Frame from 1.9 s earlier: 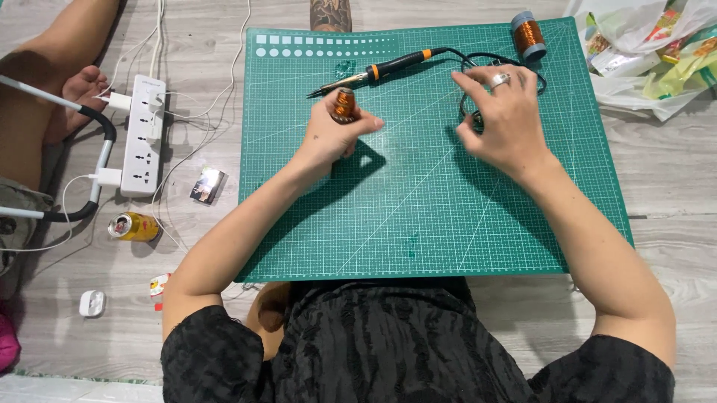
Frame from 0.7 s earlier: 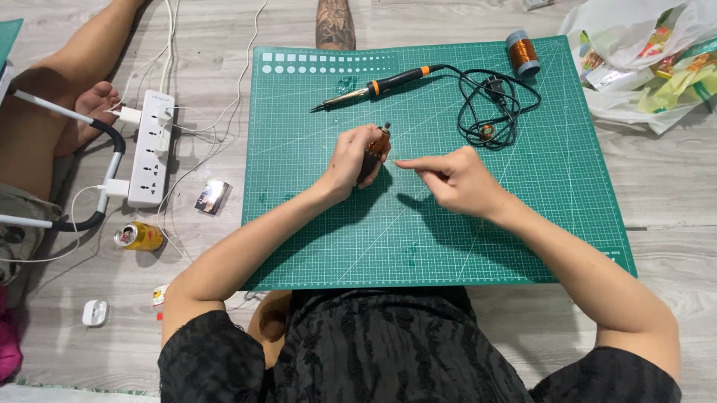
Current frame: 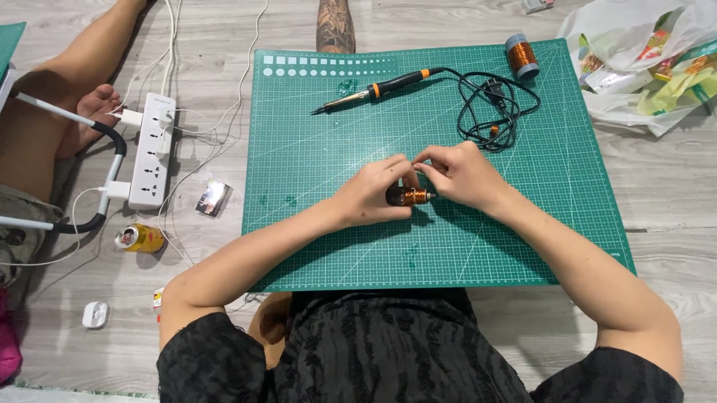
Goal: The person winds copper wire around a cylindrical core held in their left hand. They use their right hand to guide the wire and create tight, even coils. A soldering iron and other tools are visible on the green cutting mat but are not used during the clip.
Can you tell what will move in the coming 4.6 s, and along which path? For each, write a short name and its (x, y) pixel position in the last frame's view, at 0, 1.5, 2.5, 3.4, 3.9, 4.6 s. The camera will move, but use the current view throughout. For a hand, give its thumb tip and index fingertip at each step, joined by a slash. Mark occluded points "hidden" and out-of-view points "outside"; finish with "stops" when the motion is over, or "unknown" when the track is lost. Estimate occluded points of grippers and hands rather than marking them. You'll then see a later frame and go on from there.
copper-wound motor armature: (404, 196) (402, 167) (401, 163) (397, 169) (398, 159) (392, 150)
small bundle of copper wire: (494, 131) (494, 131) hidden (486, 166) hidden hidden
left hand: (407, 204)/(412, 188) (400, 162)/(410, 152) (404, 153)/(410, 142) (402, 151)/(407, 145) (394, 143)/(397, 137) (382, 133)/(387, 131)

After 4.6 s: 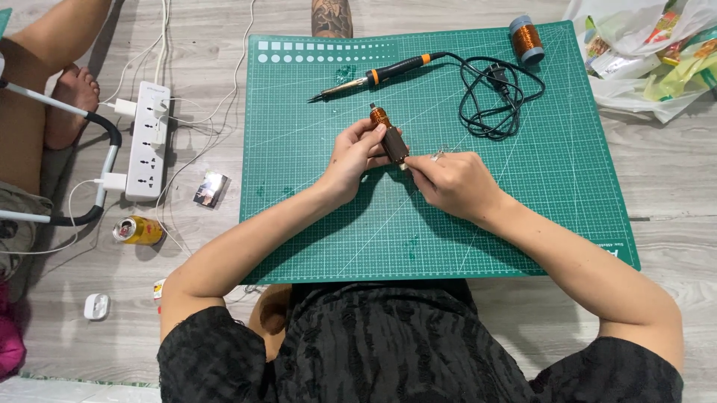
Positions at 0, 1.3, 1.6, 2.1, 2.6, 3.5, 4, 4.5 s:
copper-wound motor armature: (392, 141) (399, 144) (400, 145) (403, 146) (407, 150) (402, 146) stops
left hand: (382, 124)/(387, 121) (402, 160)/(389, 95) (403, 162)/(392, 94) (404, 158)/(405, 96) (404, 162)/(419, 115) (401, 154)/(415, 127) (401, 149)/(409, 121) (401, 149)/(410, 121)

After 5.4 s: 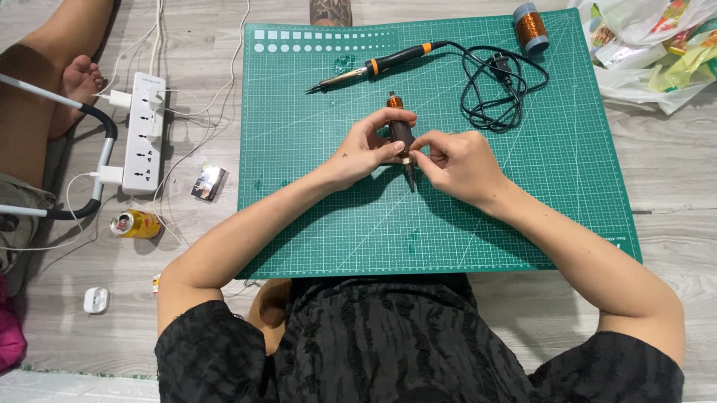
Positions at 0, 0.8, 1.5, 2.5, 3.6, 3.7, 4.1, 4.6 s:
copper-wound motor armature: (400, 135) (402, 139) (404, 143) (404, 144) (408, 159) stops
left hand: (404, 141)/(414, 111) (404, 157)/(417, 122) (404, 157)/(419, 125) (396, 161)/(418, 129) (398, 177)/(416, 101) (398, 177)/(415, 101) (400, 178)/(422, 115) (411, 153)/(420, 118)

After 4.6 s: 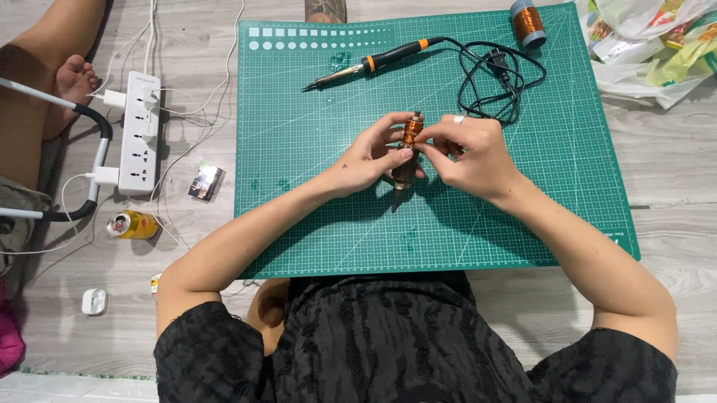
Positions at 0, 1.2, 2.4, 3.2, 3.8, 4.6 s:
copper-wound motor armature: (407, 156) (410, 157) (402, 155) (396, 143) (394, 134) (394, 129)
left hand: (409, 151)/(419, 115) (409, 148)/(423, 113) (401, 145)/(406, 110) (394, 128)/(388, 100) (389, 120)/(379, 96) (404, 141)/(394, 105)
right hand: (423, 139)/(416, 141) (432, 141)/(415, 146) (423, 142)/(417, 144) (418, 154)/(409, 158) stops

